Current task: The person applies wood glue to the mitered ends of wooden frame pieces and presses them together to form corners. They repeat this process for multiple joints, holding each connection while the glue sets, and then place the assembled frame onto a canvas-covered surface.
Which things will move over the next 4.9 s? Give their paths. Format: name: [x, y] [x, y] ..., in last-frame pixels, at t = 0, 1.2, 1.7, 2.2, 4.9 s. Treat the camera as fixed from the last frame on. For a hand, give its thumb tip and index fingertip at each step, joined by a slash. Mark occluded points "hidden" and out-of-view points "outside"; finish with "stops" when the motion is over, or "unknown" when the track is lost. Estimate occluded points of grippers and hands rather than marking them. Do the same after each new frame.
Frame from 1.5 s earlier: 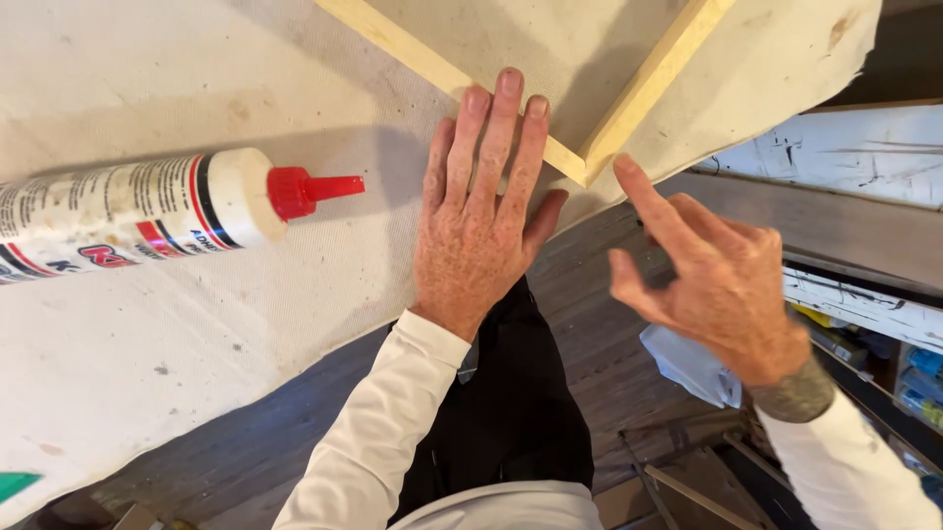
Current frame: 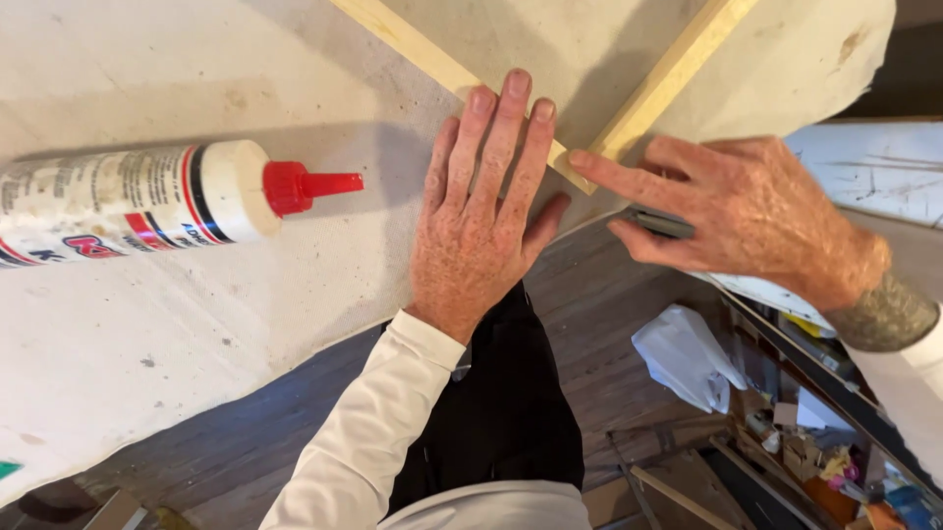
rectangular wooden frame: [619, 135] [623, 133] [727, 15] [774, 55] [626, 177]
white glue bottle with red nozzle: [140, 203] [140, 203] [140, 203] [140, 203] outside
left hand: [563, 179]/[544, 110] [562, 185]/[545, 115] [391, 11]/[312, 8] outside outside
right hand: [613, 225]/[582, 165] [686, 296]/[694, 232] unknown

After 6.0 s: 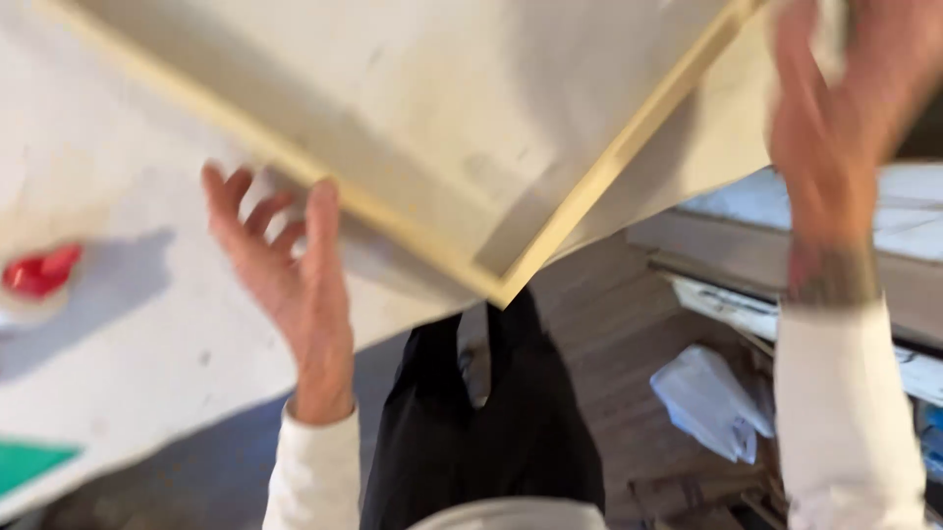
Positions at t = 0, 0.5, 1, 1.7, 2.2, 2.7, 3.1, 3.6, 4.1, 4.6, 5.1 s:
rectangular wooden frame: [604, 169] [561, 210] [508, 225] [418, 251] [412, 257] [417, 248] [421, 251] [424, 245] [418, 245] [409, 248] [396, 253]
left hand: [323, 183]/[213, 163] [203, 139]/[111, 81] unknown

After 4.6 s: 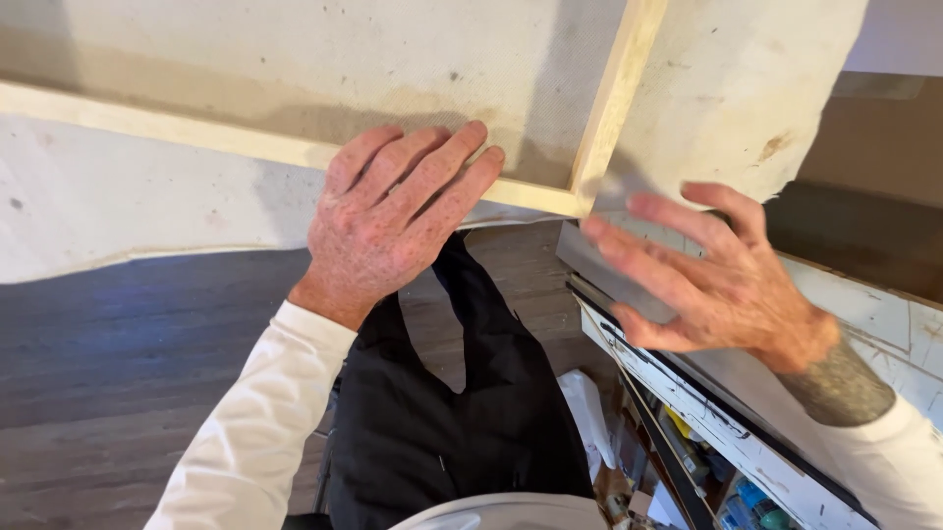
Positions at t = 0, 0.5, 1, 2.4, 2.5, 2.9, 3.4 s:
rectangular wooden frame: [287, 150] [266, 149] [272, 144] [339, 144] stops
left hand: [466, 159]/[495, 155] [459, 160]/[493, 152] [469, 178]/[493, 150] outside outside unknown
right hand: [606, 310]/[596, 237] [619, 331]/[635, 234] [581, 251]/[559, 200] outside outside outside outside

